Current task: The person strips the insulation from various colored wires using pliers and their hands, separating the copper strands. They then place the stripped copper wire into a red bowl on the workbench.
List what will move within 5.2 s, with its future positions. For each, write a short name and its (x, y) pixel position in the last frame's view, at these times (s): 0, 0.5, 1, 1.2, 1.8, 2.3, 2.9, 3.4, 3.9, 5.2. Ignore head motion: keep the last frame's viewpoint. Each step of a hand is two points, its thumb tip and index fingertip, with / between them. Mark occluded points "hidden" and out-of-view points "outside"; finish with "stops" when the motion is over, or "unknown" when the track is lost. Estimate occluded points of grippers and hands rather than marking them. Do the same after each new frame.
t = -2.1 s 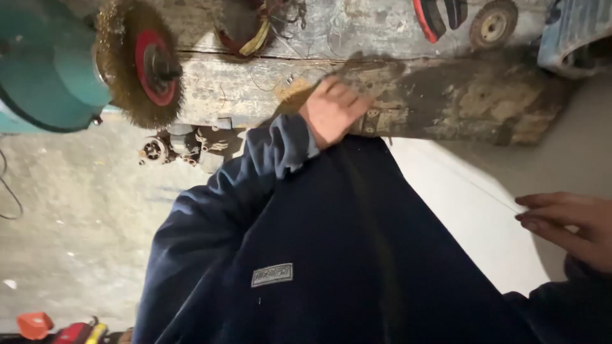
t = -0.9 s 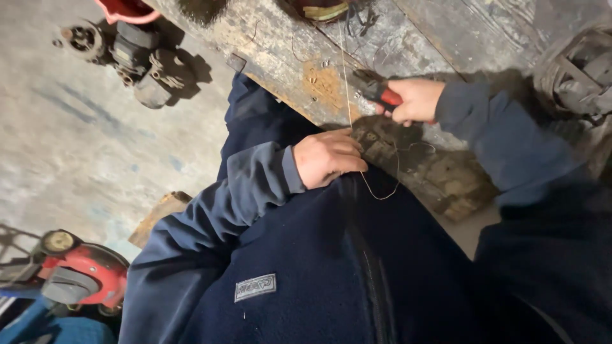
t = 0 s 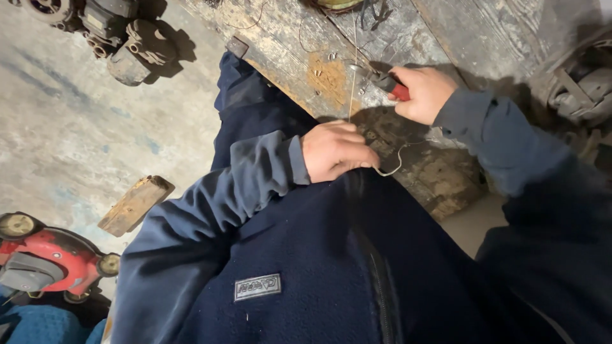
red and black cutting pliers: (392, 86) (374, 80) (388, 90) (391, 95) (381, 101) (385, 91) (360, 91) hidden hidden (374, 127)
copper winding bundle with colored leads: (337, 5) (337, 5) (337, 5) (337, 5) (337, 5) (337, 5) (337, 5) hidden hidden (314, 27)
long pale binding string: (379, 171) (386, 148) (377, 101) (353, 99) (358, 93) (366, 105) hidden hidden hidden hidden
left hand: (365, 170)/(373, 167) (368, 152)/(380, 152) (355, 111)/(363, 86) (356, 88)/(350, 65) (362, 74)/(359, 70) (362, 82)/(360, 81) outside outside outside (311, 62)/(330, 32)
right hand: (396, 106)/(391, 83) (385, 100)/(394, 70) (393, 103)/(390, 93) (392, 123)/(379, 104) (385, 135)/(366, 120) (381, 110)/(380, 102) (353, 111)/(367, 76) (398, 148)/(412, 146) (386, 177)/(396, 175) (320, 100)/(334, 73)

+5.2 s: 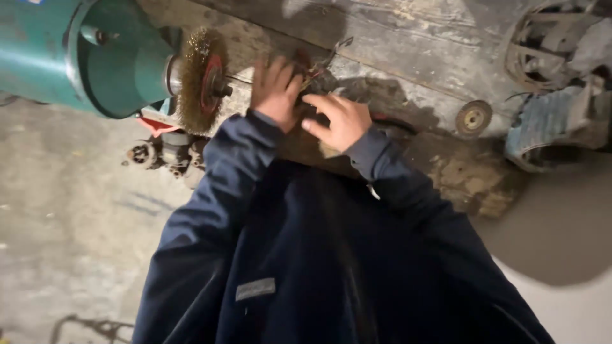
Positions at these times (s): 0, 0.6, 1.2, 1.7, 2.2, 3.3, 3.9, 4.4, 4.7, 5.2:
copper winding bundle with colored leads: (304, 76) (334, 132) (320, 108) (321, 117) (323, 122) (329, 182) (279, 162) (315, 175) (324, 197) (326, 213)
short black wire piece: hidden hidden hidden hidden hidden (400, 139) (425, 94) (358, 88) stops
left hand: (298, 101)/(297, 72) (331, 144)/(345, 139) (323, 127)/(317, 116) (327, 132)/(319, 124) (331, 132)/(332, 126) (348, 192)/(350, 190) (282, 163)/(293, 170) (319, 178)/(326, 178) (325, 196)/(320, 192) (333, 207)/(324, 200)
right hand: (306, 124)/(307, 98) (359, 98)/(349, 109) (339, 187)/(342, 187) (379, 188)/(380, 202) (296, 242)/(328, 223) (388, 121)/(386, 129) (419, 96)/(411, 80) (340, 165)/(344, 154) (361, 176)/(357, 171) (344, 207)/(346, 184)

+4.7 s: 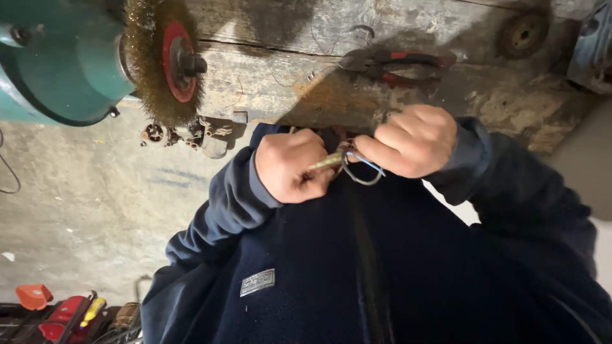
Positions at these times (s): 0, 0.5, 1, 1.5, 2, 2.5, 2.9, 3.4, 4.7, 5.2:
red and black cutting pliers: (400, 69) (400, 69) (400, 69) (400, 69) (400, 69) (400, 69) (400, 69) (397, 70) (372, 115) (377, 110)
copper winding bundle with colored leads: (335, 159) (340, 175) (328, 155) (334, 152) (340, 152) (346, 146) (341, 143) (329, 137) (330, 131) (336, 136)
left hand: (327, 170)/(321, 166) (337, 182)/(325, 177) (324, 168)/(331, 169) (334, 164)/(336, 158) (339, 167)/(339, 156) (346, 162)/(352, 156) (337, 157)/(336, 154) (330, 153)/(332, 142) (335, 148)/(322, 134) (339, 150)/(325, 134)
right hand: (370, 142)/(364, 136) (348, 185)/(349, 158) (399, 131)/(392, 100) (356, 159)/(350, 145) (353, 138)/(358, 132) (368, 133)/(370, 129) (450, 82)/(454, 77) (399, 79)/(411, 46) (359, 116)/(367, 90) (362, 109)/(378, 87)

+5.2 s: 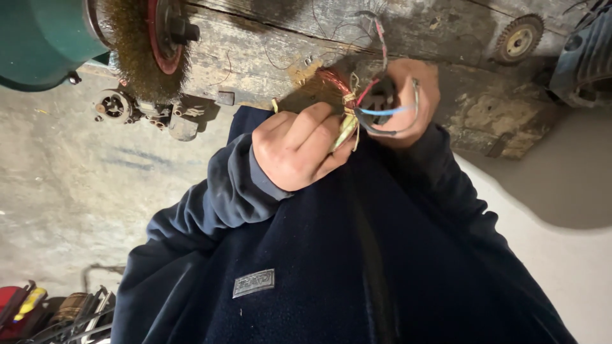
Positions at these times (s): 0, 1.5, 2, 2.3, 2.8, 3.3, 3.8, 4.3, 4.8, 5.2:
red and black cutting pliers: (381, 99) (62, 119) (126, 120) (259, 106) (140, 81) stops
copper winding bundle with colored leads: (348, 120) (43, 270) (42, 203) (42, 184) (109, 145) (141, 135) (135, 132) (157, 165) (149, 149) (156, 131)
short pale binding string: hidden hidden hidden hidden hidden hidden (140, 139) (208, 159) (157, 216) (206, 212)
left hand: (349, 137)/(337, 118) (39, 284)/(59, 266) (44, 211)/(54, 202) (50, 192)/(49, 185) (125, 168)/(102, 153) (143, 147)/(116, 130) (136, 151)/(136, 138) (152, 179)/(147, 171) (150, 164)/(138, 154) (154, 144)/(140, 130)
right hand: (363, 98)/(383, 76) (110, 124)/(89, 122) (179, 129)/(156, 122) (287, 117)/(278, 93) (172, 195)/(180, 163) (163, 163)/(154, 128) (161, 187)/(157, 188) (241, 146)/(232, 167) (129, 236)/(148, 228) (110, 211)/(123, 209)

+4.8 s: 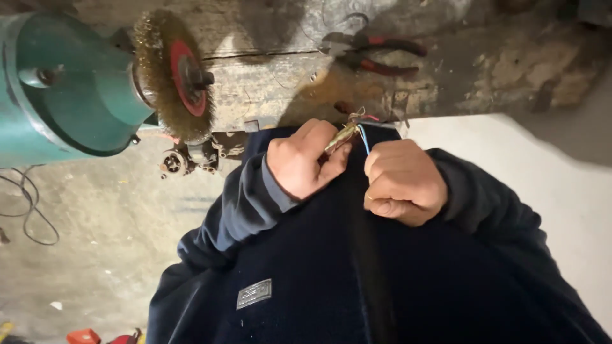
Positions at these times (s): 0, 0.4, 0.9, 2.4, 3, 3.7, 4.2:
copper winding bundle with colored leads: (346, 134) (348, 115) (385, 167) (342, 153) (309, 134) (325, 142) (346, 154)
short pale binding string: (367, 195) (423, 178) (482, 161) (378, 55) (337, 20) (327, 31) (327, 31)
left hand: (347, 148)/(337, 140) (347, 129)/(335, 118) (355, 163)/(364, 157) (312, 156)/(336, 145) (313, 154)/(309, 122) (325, 157)/(315, 139) (337, 160)/(321, 152)
right hand: (369, 208)/(373, 202) (343, 189)/(352, 186) (517, 171)/(483, 191) (382, 62)/(379, 76) (337, 61)/(375, 39) (344, 151)/(335, 138) (366, 151)/(372, 150)

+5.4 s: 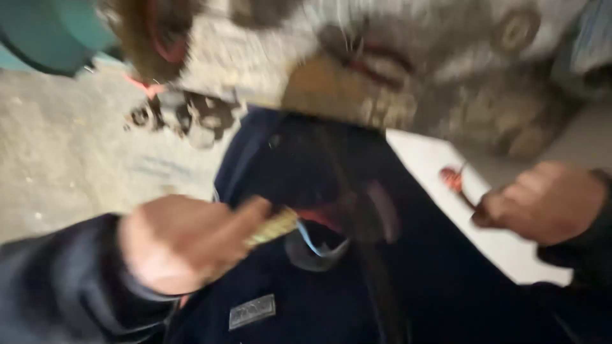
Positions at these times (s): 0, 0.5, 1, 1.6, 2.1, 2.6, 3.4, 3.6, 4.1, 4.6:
copper winding bundle with colored leads: (282, 225) (271, 55) (315, 65) stops
small tied bunch of copper strands: (459, 186) (366, 100) (347, 142) (345, 127) (346, 104) (332, 100) (377, 156) (315, 78) (322, 93) (327, 86)
left hand: (242, 242)/(254, 204) (266, 68)/(256, 35) (341, 157)/(335, 144) (330, 141)/(328, 135) (327, 121)/(334, 118) (324, 118)/(320, 113) (331, 146)/(342, 145) (300, 100)/(304, 89) (308, 98)/(307, 95) (308, 99)/(306, 99)
right hand: (497, 212)/(523, 205) (393, 117)/(370, 106) (360, 149)/(350, 138) (372, 136)/(365, 109) (340, 130)/(360, 118) (360, 147)/(370, 144) (315, 120)/(322, 115) (352, 89)/(352, 91) (348, 125)/(352, 128) (361, 111)/(371, 91)

